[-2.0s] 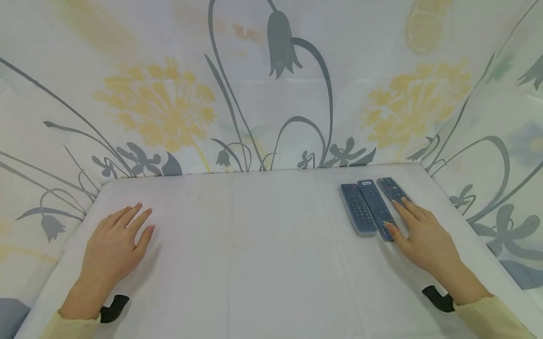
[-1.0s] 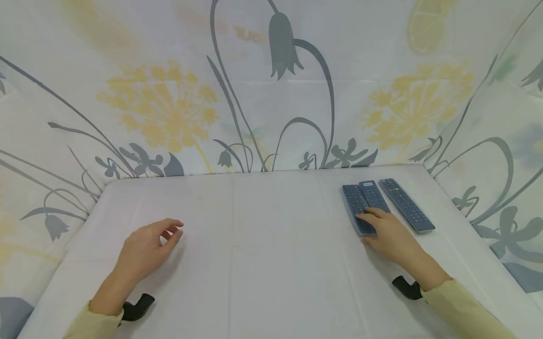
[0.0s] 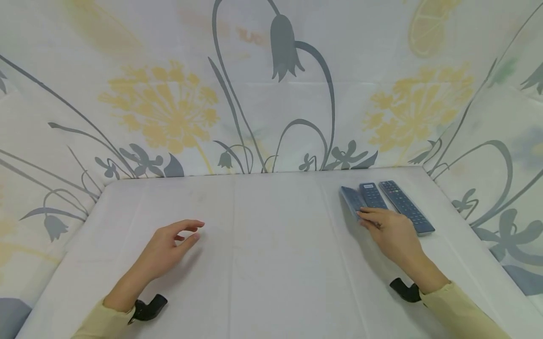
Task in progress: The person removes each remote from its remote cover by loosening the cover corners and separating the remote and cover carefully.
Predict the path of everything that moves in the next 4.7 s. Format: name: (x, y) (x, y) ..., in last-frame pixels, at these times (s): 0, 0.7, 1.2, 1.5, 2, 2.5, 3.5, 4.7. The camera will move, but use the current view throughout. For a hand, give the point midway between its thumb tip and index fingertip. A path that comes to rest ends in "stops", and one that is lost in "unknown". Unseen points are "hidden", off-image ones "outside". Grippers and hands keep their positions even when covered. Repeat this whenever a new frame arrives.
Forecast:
black remote control: (356, 206) (343, 209) (317, 217) (300, 222) (282, 227) (279, 228) (279, 230) (276, 234)
translucent silicone remote cover: (355, 207) (341, 209) (314, 218) (297, 223) (280, 228) (276, 228) (280, 236) (275, 240)
left hand: (206, 229) (222, 220) (242, 218) (256, 220) (277, 226) (282, 228) (281, 228) (278, 218)
right hand: (359, 218) (359, 208) (339, 213) (327, 213) (307, 217) (299, 214) (286, 216) (282, 220)

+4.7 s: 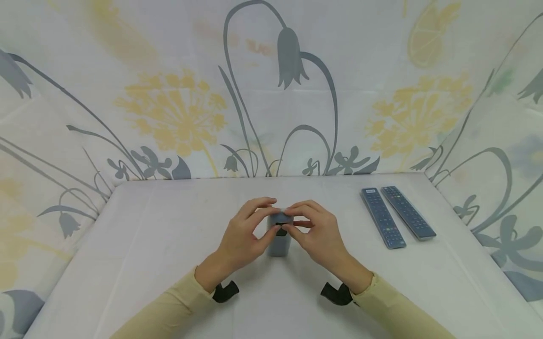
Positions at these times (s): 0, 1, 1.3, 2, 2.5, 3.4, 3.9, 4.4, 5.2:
left hand: (282, 219) (284, 217) (286, 218) (286, 219) (286, 217) (283, 214) (280, 210) (280, 208) (281, 205)
right hand: (286, 220) (290, 218) (291, 219) (291, 217) (292, 214) (297, 211) (299, 208) stops

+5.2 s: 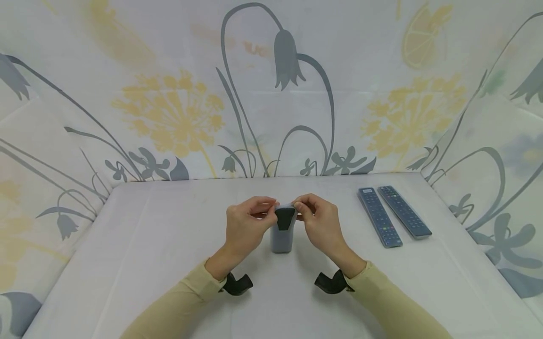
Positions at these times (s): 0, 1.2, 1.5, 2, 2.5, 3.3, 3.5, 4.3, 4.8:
left hand: (278, 205) (277, 207) (278, 207) (277, 209) (276, 213) (274, 215) stops
right hand: (296, 205) (293, 209) (293, 210) (291, 210) (295, 212) (296, 216) (295, 216) (295, 221) (295, 220)

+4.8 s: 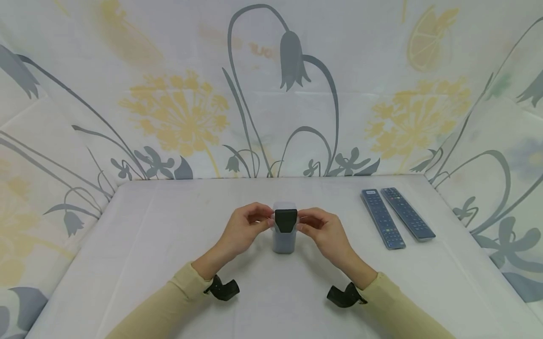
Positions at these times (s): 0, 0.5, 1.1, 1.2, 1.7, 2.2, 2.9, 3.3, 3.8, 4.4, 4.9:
left hand: (276, 218) (279, 218) (279, 218) (278, 218) (277, 218) (278, 218) (278, 222) (277, 223) (277, 227) (277, 229) (277, 232)

